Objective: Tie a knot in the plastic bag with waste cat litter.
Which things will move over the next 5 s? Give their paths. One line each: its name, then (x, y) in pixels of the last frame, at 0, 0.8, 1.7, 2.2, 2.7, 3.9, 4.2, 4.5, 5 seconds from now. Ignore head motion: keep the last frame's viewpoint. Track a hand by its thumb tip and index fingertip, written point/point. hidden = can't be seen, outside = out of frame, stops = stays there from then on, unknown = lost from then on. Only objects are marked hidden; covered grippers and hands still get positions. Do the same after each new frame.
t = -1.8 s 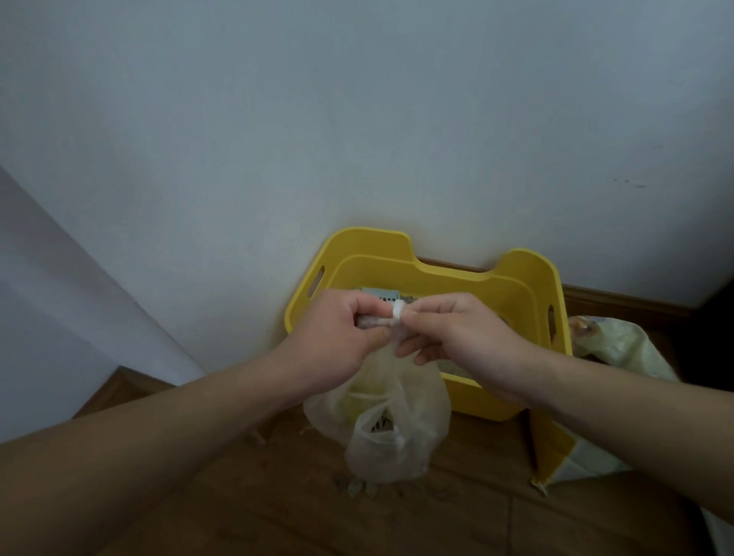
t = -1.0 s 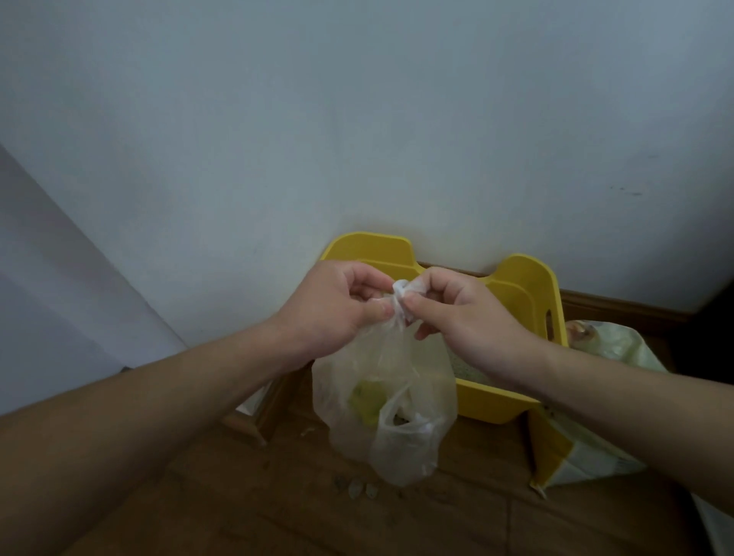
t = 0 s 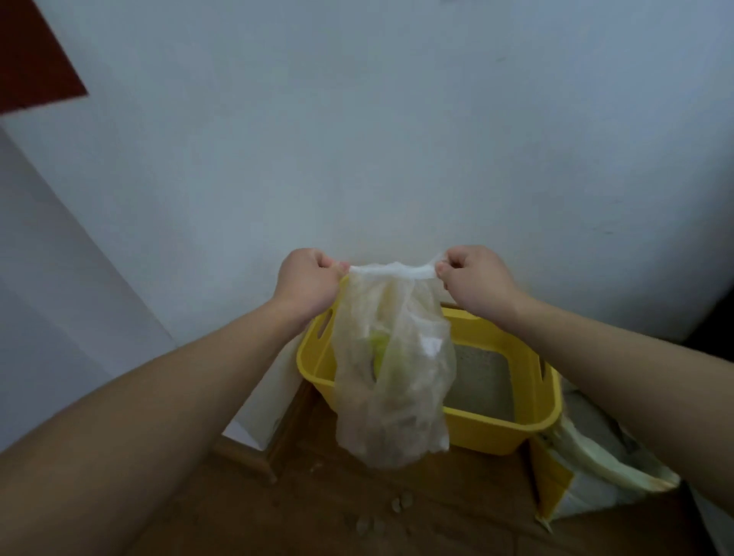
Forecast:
translucent white plastic bag of waste litter: (393, 367) (394, 372) (406, 385) (407, 391) (409, 399) (423, 400) (423, 401) (426, 393) (437, 360)
left hand: (345, 259)/(335, 280) (316, 310)/(304, 323) (327, 295)/(327, 320) (361, 297)/(354, 289) (381, 286)/(371, 298) (425, 324)/(419, 315) (427, 346)/(399, 296) (422, 414)/(390, 325) (425, 410)/(410, 344)
right hand: (444, 263)/(451, 284) (524, 296)/(522, 310) (515, 282)/(511, 286) (501, 285)/(494, 279) (468, 285)/(462, 279) (401, 314)/(410, 292) (410, 298)/(416, 284) (415, 289)/(415, 274) (421, 232)/(422, 212)

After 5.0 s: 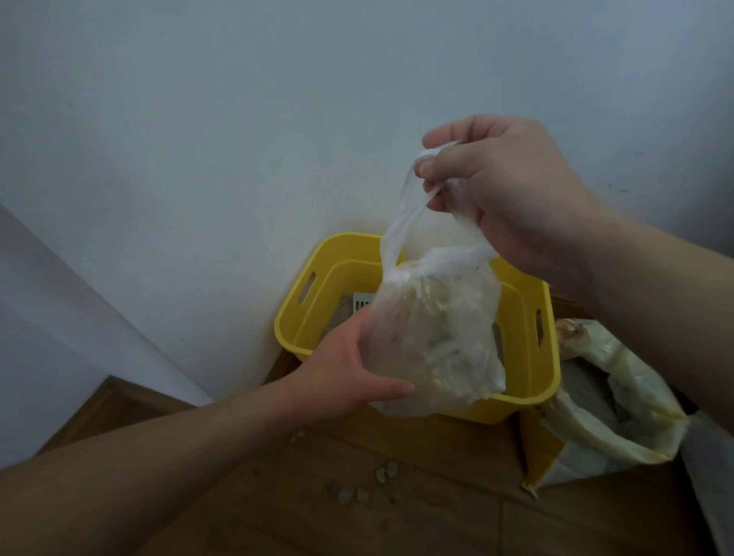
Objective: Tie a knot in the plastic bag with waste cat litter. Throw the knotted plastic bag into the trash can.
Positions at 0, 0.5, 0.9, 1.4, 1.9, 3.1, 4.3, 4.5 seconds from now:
translucent white plastic bag of waste litter: (434, 332) (496, 227) outside hidden hidden hidden hidden hidden
left hand: (416, 387)/(400, 312) (485, 312)/(457, 248) outside/(571, 29) unknown
right hand: (420, 175)/(423, 148) (462, 59)/(467, 27) unknown

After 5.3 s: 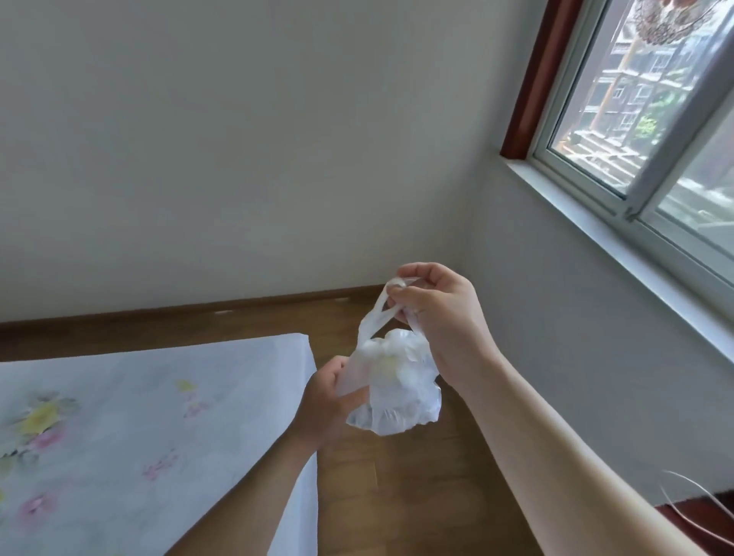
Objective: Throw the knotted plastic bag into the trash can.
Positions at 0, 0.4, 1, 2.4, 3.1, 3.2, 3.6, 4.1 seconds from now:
translucent white plastic bag of waste litter: (396, 382) (423, 291) (422, 218) (451, 217) (432, 287) (430, 293) (428, 302) (431, 290)
left hand: (376, 379)/(365, 367) (409, 290)/(397, 288) (411, 213)/(404, 220) (443, 210)/(441, 212) (426, 281)/(427, 282) (425, 285)/(425, 286) (427, 292)/(424, 290) (429, 278)/(426, 273)
right hand: (390, 291)/(395, 273) (424, 213)/(427, 201) (427, 160)/(430, 153) (456, 182)/(458, 179) (437, 260)/(439, 258) (435, 267)/(436, 266) (436, 284)/(440, 283) (440, 271)/(445, 272)

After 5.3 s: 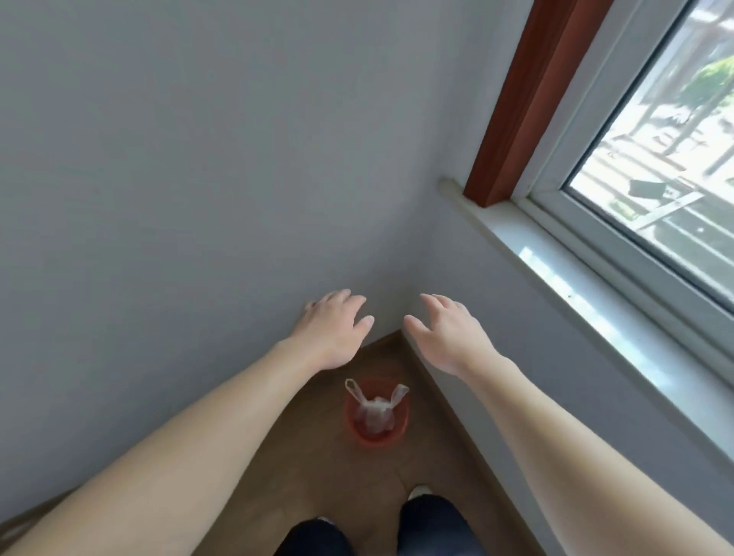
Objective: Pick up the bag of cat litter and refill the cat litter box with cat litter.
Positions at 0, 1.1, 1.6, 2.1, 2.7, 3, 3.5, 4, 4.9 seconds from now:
left hand: (370, 313)/(361, 294) (319, 303)/(320, 276) (509, 400)/(502, 353) outside unknown
right hand: (409, 313)/(422, 292) (414, 320)/(422, 293) (641, 461)/(636, 413) outside unknown

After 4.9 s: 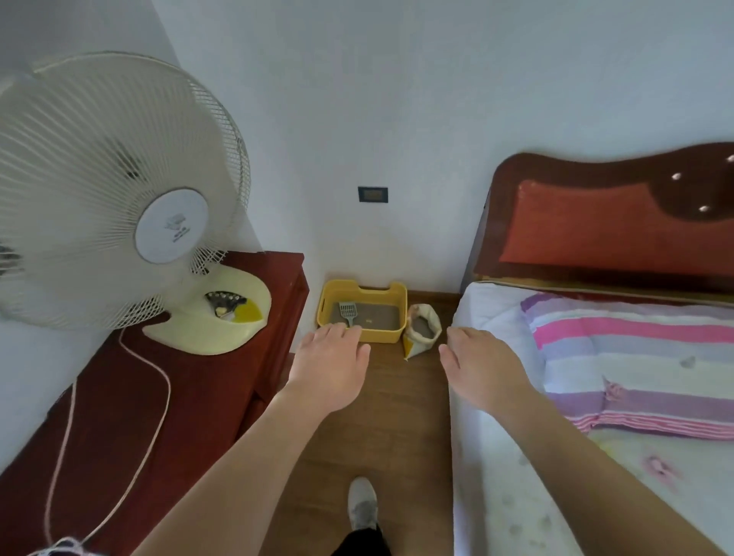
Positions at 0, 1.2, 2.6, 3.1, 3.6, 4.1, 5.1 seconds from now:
open yellow and white cat litter bag: (421, 330) (421, 330) (421, 330) (421, 333) (422, 332) (425, 328) (419, 298)
left hand: (366, 340)/(359, 324) (397, 232)/(395, 230) (418, 319)/(416, 319) (422, 333)/(417, 331) (417, 336)/(415, 334) (416, 332)/(417, 334) (404, 296)/(408, 295)
right hand: (442, 339)/(444, 338) (441, 232)/(444, 235) (427, 310)/(429, 310) (426, 311)/(430, 308) (427, 309)/(429, 307) (432, 304)/(433, 305) (440, 279)/(438, 282)

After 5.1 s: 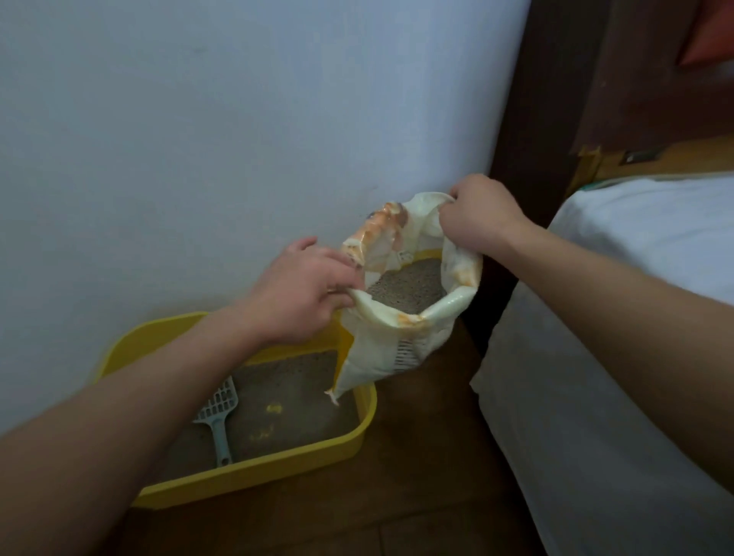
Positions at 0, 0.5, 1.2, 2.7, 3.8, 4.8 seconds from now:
open yellow and white cat litter bag: (404, 296) (369, 328) (365, 341) (334, 349) (335, 296) (394, 305)
left hand: (350, 298)/(365, 291) (311, 340)/(325, 339) (325, 388)/(334, 380) (303, 405)/(304, 387) (305, 353)/(307, 337) (358, 357)/(358, 346)
right hand: (456, 212)/(456, 222) (415, 256)/(415, 270) (397, 278)/(407, 293) (317, 295)/(328, 312) (322, 220)/(335, 225) (365, 234)/(374, 240)

